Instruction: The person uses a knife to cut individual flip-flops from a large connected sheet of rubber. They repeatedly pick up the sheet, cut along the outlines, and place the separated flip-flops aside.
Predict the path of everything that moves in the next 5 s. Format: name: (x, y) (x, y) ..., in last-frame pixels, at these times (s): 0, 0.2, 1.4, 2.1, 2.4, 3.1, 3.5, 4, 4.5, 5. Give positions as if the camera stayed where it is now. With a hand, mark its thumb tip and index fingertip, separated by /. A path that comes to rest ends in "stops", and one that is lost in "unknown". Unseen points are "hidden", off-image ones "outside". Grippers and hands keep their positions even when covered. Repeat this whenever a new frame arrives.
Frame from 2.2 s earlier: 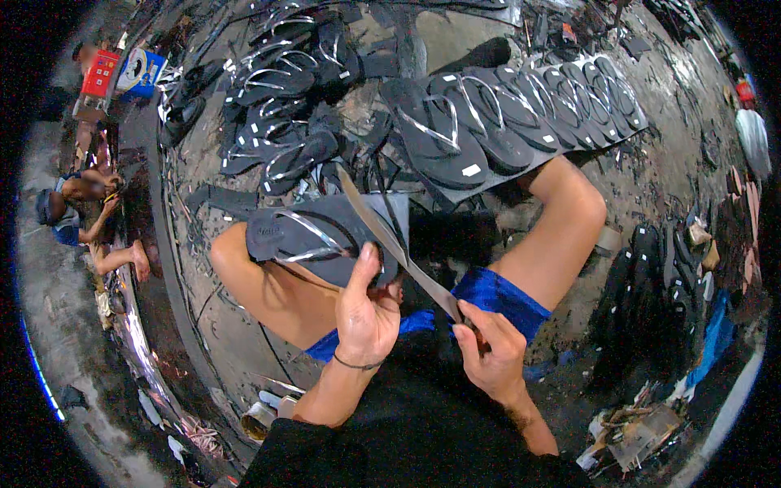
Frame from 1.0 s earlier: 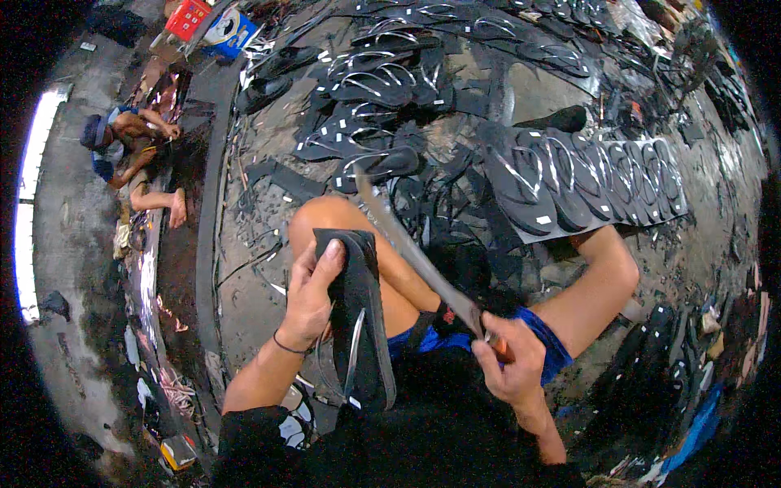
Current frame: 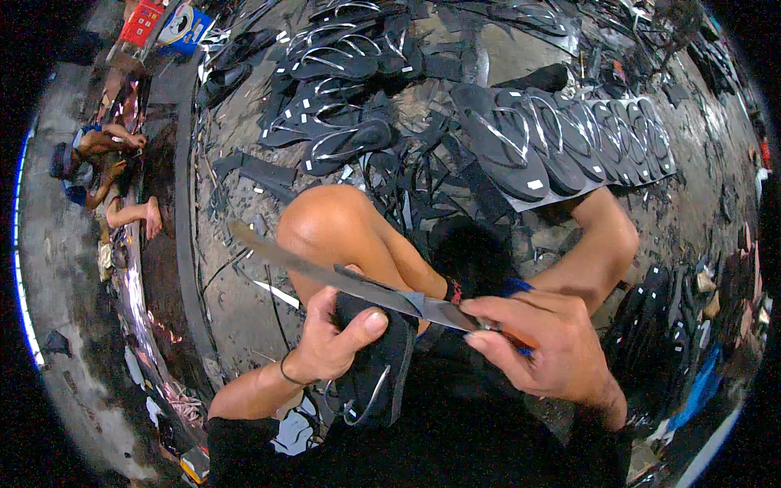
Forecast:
long knife with orange handle: (384, 296) (454, 280) (452, 268) (394, 309) (443, 267) (495, 204) (477, 182) (456, 185) (440, 206) (415, 239)
rubber sheet of connected flip-flops: (571, 144) (571, 144) (571, 144) (571, 144) (571, 144) (564, 134) (555, 137) (557, 147) (570, 145) (570, 145)
black flip-flop with shiny straps: (372, 354) (382, 347) (355, 232) (340, 267) (330, 238) (310, 82) stops
black flip-flop with shiny straps: (500, 146) (500, 146) (500, 146) (500, 146) (500, 146) (431, 112) (437, 142) (435, 163) (412, 182) (285, 305)
left hand: (383, 315)/(384, 288) (417, 334)/(404, 289) (394, 248)/(409, 237) (354, 291)/(378, 288) (344, 256)/(368, 241) (450, 135)/(451, 140) (447, 171)/(449, 170) (438, 191)/(446, 189) (422, 246)/(413, 221) (218, 246)/(222, 234)
right hand: (472, 336)/(472, 303) (442, 311)/(444, 280) (495, 335)/(506, 314) (455, 359)/(460, 339) (463, 313)/(462, 293) (497, 293)/(510, 270) (483, 263)/(493, 252) (457, 234)/(465, 221) (419, 150)/(421, 139) (463, 301)/(461, 277)

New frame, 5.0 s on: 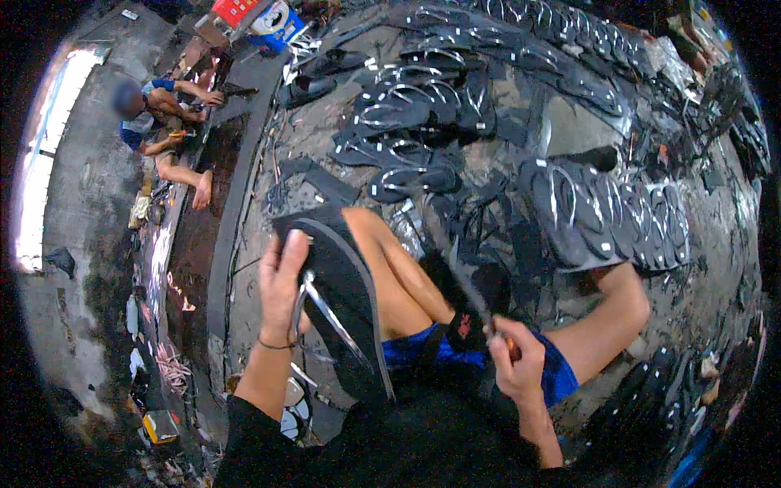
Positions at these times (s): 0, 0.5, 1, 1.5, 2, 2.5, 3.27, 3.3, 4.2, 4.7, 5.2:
long knife with orange handle: (464, 278) (425, 321) (423, 288) (498, 192) (492, 318) (443, 279) (416, 257) (414, 254) (439, 294) (432, 309) (487, 243)
black flip-flop with shiny straps: (339, 305) (388, 345) (415, 357) (405, 273) (431, 245) (393, 276) (386, 291) (387, 291) (379, 317) (386, 356) (392, 348)
left hand: (297, 237)/(301, 228) (371, 278)/(377, 264) (435, 321)/(435, 296) (446, 355)/(458, 326) (446, 260)/(461, 249) (403, 292)/(428, 288) (374, 311)/(408, 315) (373, 312)/(407, 313) (387, 233)/(400, 231) (404, 297)/(410, 289) (402, 283)/(423, 260)
right hand: (491, 340)/(495, 319) (468, 378)/(478, 356) (495, 338)/(494, 313) (512, 313)/(515, 270) (506, 384)/(520, 371) (474, 347)/(484, 328) (452, 308)/(458, 288) (450, 301)/(456, 281) (485, 358)/(497, 335) (493, 358)/(504, 330) (545, 267)/(529, 258)

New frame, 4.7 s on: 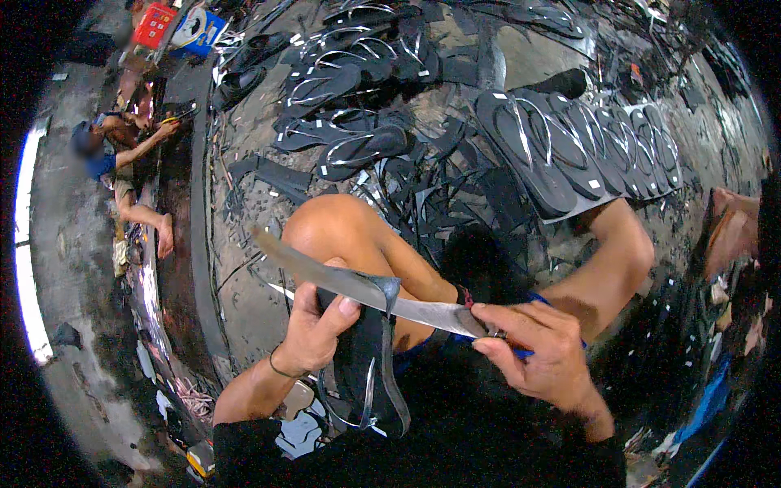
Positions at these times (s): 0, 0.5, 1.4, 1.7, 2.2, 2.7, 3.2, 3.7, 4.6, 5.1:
long knife with orange handle: (390, 303) (429, 217) (434, 291) (400, 277) (590, 233) (491, 197) (481, 191) (464, 204) (420, 234) (378, 246)
black flip-flop with shiny straps: (364, 354) (363, 339) (347, 250) (353, 279) (314, 136) stops
black flip-flop with shiny straps: (527, 155) (527, 155) (527, 155) (527, 155) (522, 147) (466, 139) (474, 176) (468, 181) (367, 224) (365, 250)
left hand: (351, 298)/(359, 285) (335, 292)/(362, 251) (390, 283)/(405, 267) (399, 321)/(397, 290) (544, 167)/(548, 172) (465, 158)/(470, 167) (478, 199)/(490, 205) (475, 205)/(490, 208) (381, 266)/(399, 258) (366, 281)/(393, 292)
right hand: (476, 345)/(482, 311) (516, 236)/(493, 223) (490, 356)/(500, 331) (458, 327)/(457, 306) (550, 309)/(555, 290) (494, 281)/(503, 272) (486, 252)/(490, 255) (491, 230)/(495, 221) (481, 306)/(479, 280) (440, 298)/(443, 271)

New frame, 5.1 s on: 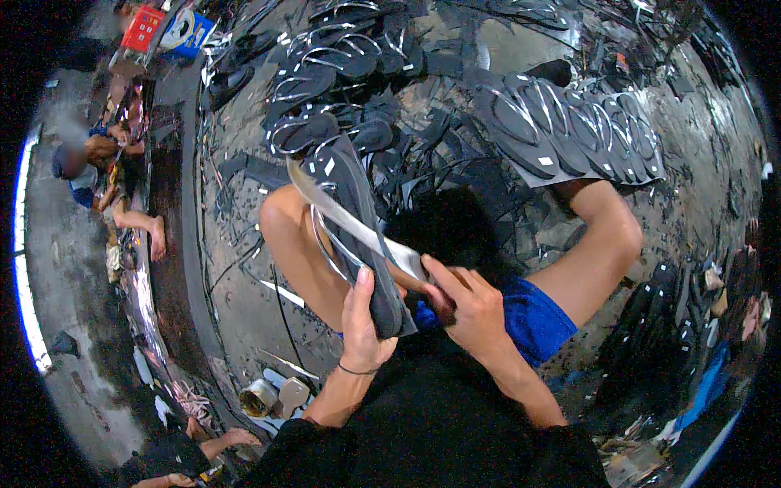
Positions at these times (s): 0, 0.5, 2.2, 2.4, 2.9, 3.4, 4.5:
long knife with orange handle: (366, 234) (399, 137) (412, 155) (426, 170) (416, 252) (387, 274) (360, 139)
black flip-flop with shiny straps: (354, 238) (397, 274) (352, 237) (373, 189) (373, 263) (355, 277) (392, 297)
left hand: (356, 268)/(383, 279) (383, 289)/(383, 261) (396, 267)/(406, 235) (389, 214)/(379, 175) (384, 276)/(402, 263) (352, 292)/(379, 277) (391, 330)/(392, 296)
right hand: (429, 284)/(430, 257) (413, 231)/(420, 218) (461, 262)/(453, 214) (477, 285)/(488, 251) (474, 328)/(480, 308) (447, 339)/(448, 311) (384, 239)/(389, 230)

